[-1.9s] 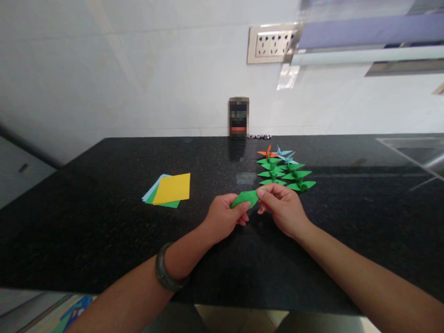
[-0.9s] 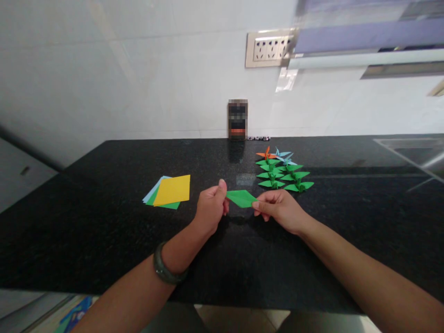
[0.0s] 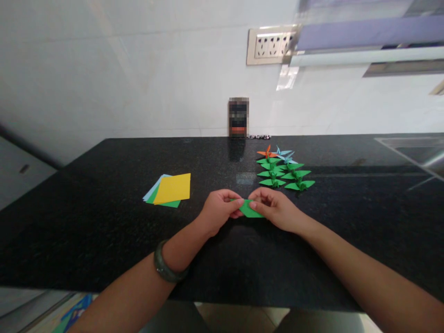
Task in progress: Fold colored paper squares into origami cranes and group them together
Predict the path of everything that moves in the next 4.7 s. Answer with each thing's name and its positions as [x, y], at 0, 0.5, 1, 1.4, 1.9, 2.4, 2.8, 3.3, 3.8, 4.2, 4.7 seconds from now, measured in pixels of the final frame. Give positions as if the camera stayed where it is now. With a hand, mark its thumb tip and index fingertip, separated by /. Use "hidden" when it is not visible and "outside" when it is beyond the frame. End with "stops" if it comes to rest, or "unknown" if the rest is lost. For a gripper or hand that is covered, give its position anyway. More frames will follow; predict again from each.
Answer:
left hand: [245, 201]/[242, 202] [244, 215]/[245, 216] [242, 217]/[245, 216] [243, 213]/[243, 216] [240, 210]/[242, 215] [238, 209]/[239, 213] [240, 218]/[243, 220] [237, 223]/[238, 221] [237, 219]/[236, 219] [248, 224]/[248, 207] [251, 233]/[248, 211]
right hand: [251, 205]/[251, 204] [251, 207]/[250, 207] [249, 216]/[247, 217] [249, 211]/[249, 216] [251, 211]/[251, 216] [253, 216]/[247, 218] [254, 220]/[248, 218] [260, 218]/[253, 219] [255, 211]/[250, 205] [256, 217]/[250, 212] [270, 206]/[270, 208]

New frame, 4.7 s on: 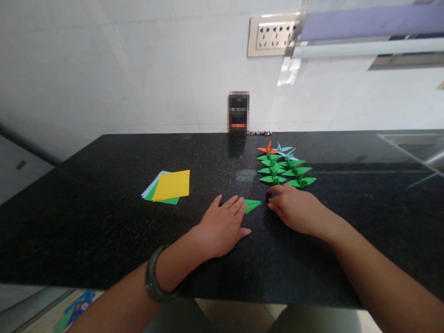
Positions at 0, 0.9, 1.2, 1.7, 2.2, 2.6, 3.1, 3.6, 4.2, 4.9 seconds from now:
left hand: [250, 230]/[248, 208] [240, 204]/[243, 206] [248, 207]/[249, 208] [257, 213]/[254, 210] [255, 210]/[253, 208] [252, 208]/[253, 207] [252, 208]/[253, 210] [251, 207]/[251, 211] [252, 200]/[250, 197] [254, 204]/[251, 205]
right hand: [270, 203]/[270, 205] [254, 203]/[250, 202] [255, 204]/[250, 205] [263, 207]/[254, 210] [257, 208]/[254, 206] [256, 205]/[252, 205] [256, 206]/[253, 208] [255, 205]/[255, 209] [256, 208]/[252, 202] [256, 201]/[251, 200]

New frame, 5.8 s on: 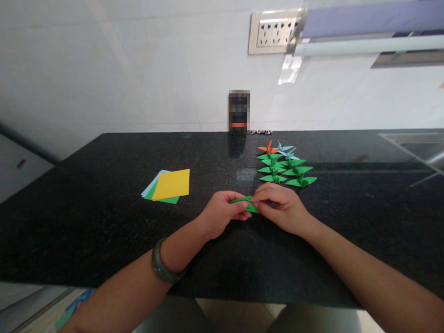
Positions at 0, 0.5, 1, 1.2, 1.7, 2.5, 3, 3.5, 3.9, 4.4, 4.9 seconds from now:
partly folded green origami paper: [250, 203] [250, 206] [249, 204] [249, 202] [247, 190] [249, 207] [247, 207] [249, 202] [249, 200] [251, 205] [251, 205]
left hand: [253, 205]/[250, 204] [252, 201]/[248, 204] [252, 202]/[250, 204] [250, 194]/[250, 202] [254, 200]/[255, 189] [255, 211]/[255, 213] [258, 213]/[258, 212] [250, 207]/[253, 210] [251, 205]/[250, 202] [249, 203]/[250, 206] [250, 199]/[249, 202]
right hand: [257, 203]/[252, 205] [255, 204]/[249, 203] [252, 203]/[253, 208] [252, 201]/[253, 206] [253, 201]/[247, 194] [256, 204]/[251, 206] [260, 207]/[250, 209] [256, 205]/[251, 202] [256, 203]/[252, 204] [256, 203]/[253, 206] [253, 201]/[255, 207]

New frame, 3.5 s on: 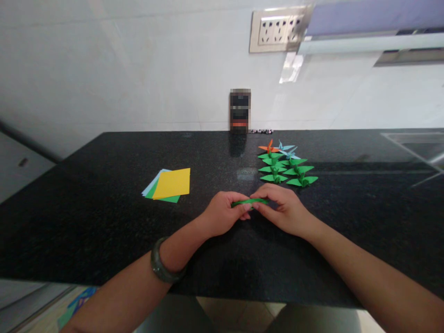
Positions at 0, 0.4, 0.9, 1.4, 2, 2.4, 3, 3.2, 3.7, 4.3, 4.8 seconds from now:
partly folded green origami paper: [250, 202] [250, 200] [252, 205] [252, 204] [246, 197] [247, 197] [248, 195] [246, 193] [246, 194] [248, 194] [253, 193]
left hand: [251, 207]/[254, 210] [252, 204]/[251, 201] [250, 202]/[251, 205] [251, 198]/[250, 202] [253, 199]/[248, 204] [251, 198]/[250, 201] [251, 199]/[252, 200] [251, 201]/[250, 204] [252, 203]/[252, 206] [248, 204]/[251, 209] [249, 205]/[253, 206]

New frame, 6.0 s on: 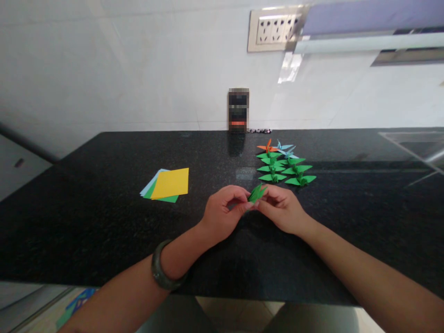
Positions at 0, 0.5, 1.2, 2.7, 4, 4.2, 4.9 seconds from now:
partly folded green origami paper: [257, 194] [256, 193] [258, 195] [254, 199] [251, 200] [250, 200] [251, 203]

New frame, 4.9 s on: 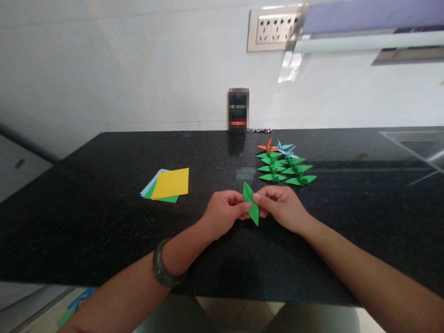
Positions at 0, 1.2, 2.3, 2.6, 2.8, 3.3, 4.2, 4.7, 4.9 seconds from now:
partly folded green origami paper: [251, 203] [251, 214] [246, 196] [240, 192] [238, 193] [245, 204] [251, 211] stops
left hand: [257, 205]/[251, 206] [256, 211]/[250, 219] [250, 199]/[248, 206] [242, 190]/[235, 202] [238, 185]/[234, 196] [246, 192]/[242, 202] [256, 202]/[250, 212] [249, 196]/[250, 211] [258, 204]/[252, 213]
right hand: [252, 197]/[257, 207] [259, 186]/[260, 202] [243, 206]/[245, 216] [245, 210]/[252, 220] [250, 203]/[257, 214] [251, 209]/[244, 198] [250, 201]/[257, 210] stops

